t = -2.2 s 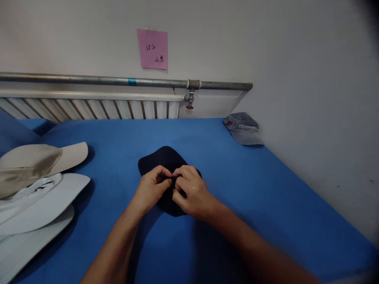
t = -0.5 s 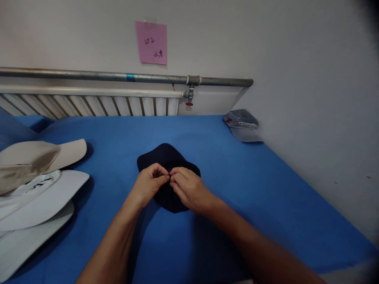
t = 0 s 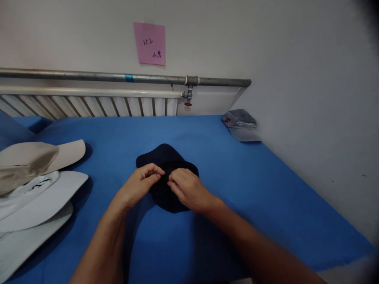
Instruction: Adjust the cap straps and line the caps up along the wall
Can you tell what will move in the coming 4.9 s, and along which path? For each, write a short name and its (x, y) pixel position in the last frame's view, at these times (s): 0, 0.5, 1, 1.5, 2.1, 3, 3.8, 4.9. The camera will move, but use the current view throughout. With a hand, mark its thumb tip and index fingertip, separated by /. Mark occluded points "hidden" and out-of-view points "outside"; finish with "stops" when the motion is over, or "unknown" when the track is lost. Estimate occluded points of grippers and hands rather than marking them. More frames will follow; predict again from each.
left hand: (161, 174)/(164, 174) (160, 183)/(163, 177) (163, 184)/(166, 178) (160, 183)/(160, 178) (153, 183)/(152, 178) (163, 182)/(168, 179) (171, 190)/(167, 195) (172, 192)/(168, 198)
right hand: (170, 182)/(170, 186) (170, 183)/(171, 187) (171, 183)/(171, 187) (175, 185)/(168, 179) (174, 189)/(170, 182) (190, 181)/(181, 182) (180, 186)/(172, 182) (176, 187)/(178, 190)

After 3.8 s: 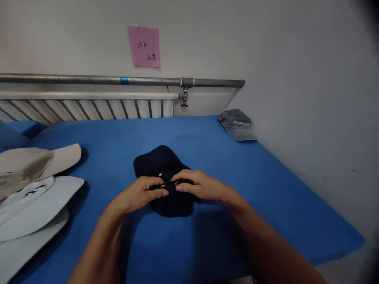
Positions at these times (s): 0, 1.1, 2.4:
left hand: (168, 192)/(164, 196) (169, 194)/(165, 200) (161, 191)/(155, 200)
right hand: (176, 187)/(169, 183) (172, 188)/(174, 191) (188, 184)/(186, 182)

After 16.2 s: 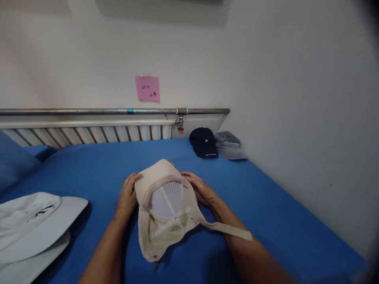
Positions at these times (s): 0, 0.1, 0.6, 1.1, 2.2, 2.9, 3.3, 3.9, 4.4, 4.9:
beige baseball cap: (166, 207) (165, 208) (164, 197) (159, 198) (154, 193) (160, 191) stops
left hand: (140, 185)/(142, 177) (139, 184)/(141, 177) (136, 190)/(142, 182) (136, 221)/(145, 204) (149, 201)/(148, 203) (151, 208)/(150, 211) (155, 205)/(152, 211) (152, 205)/(152, 206) (152, 208)/(152, 208) (154, 210)/(153, 210)
right hand: (185, 178)/(180, 174) (183, 177)/(178, 174) (193, 176)/(187, 170) (199, 221)/(184, 224) (164, 199)/(165, 202) (167, 193)/(171, 194) (162, 199)/(162, 204) (164, 196)/(164, 199) (165, 201)/(166, 203) (168, 204)/(169, 206)

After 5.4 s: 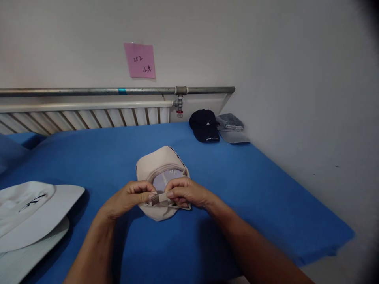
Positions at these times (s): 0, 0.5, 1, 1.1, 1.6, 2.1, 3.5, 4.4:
beige baseball cap: (162, 182) (163, 182) (162, 182) (163, 182) (162, 182) (162, 181) (159, 186) (156, 192)
left hand: (156, 195)/(155, 199) (155, 192)/(156, 197) (155, 191)/(154, 196) (155, 190)/(153, 195) (155, 189)/(153, 195) (155, 190)/(153, 195) (146, 198)/(145, 202) (142, 190)/(140, 197)
right hand: (169, 195)/(169, 196) (167, 193)/(167, 193) (162, 193)/(163, 195) (163, 192)/(163, 192) (162, 194)/(161, 190) (163, 196)/(160, 191) (172, 197)/(156, 198) (166, 216)/(153, 193)

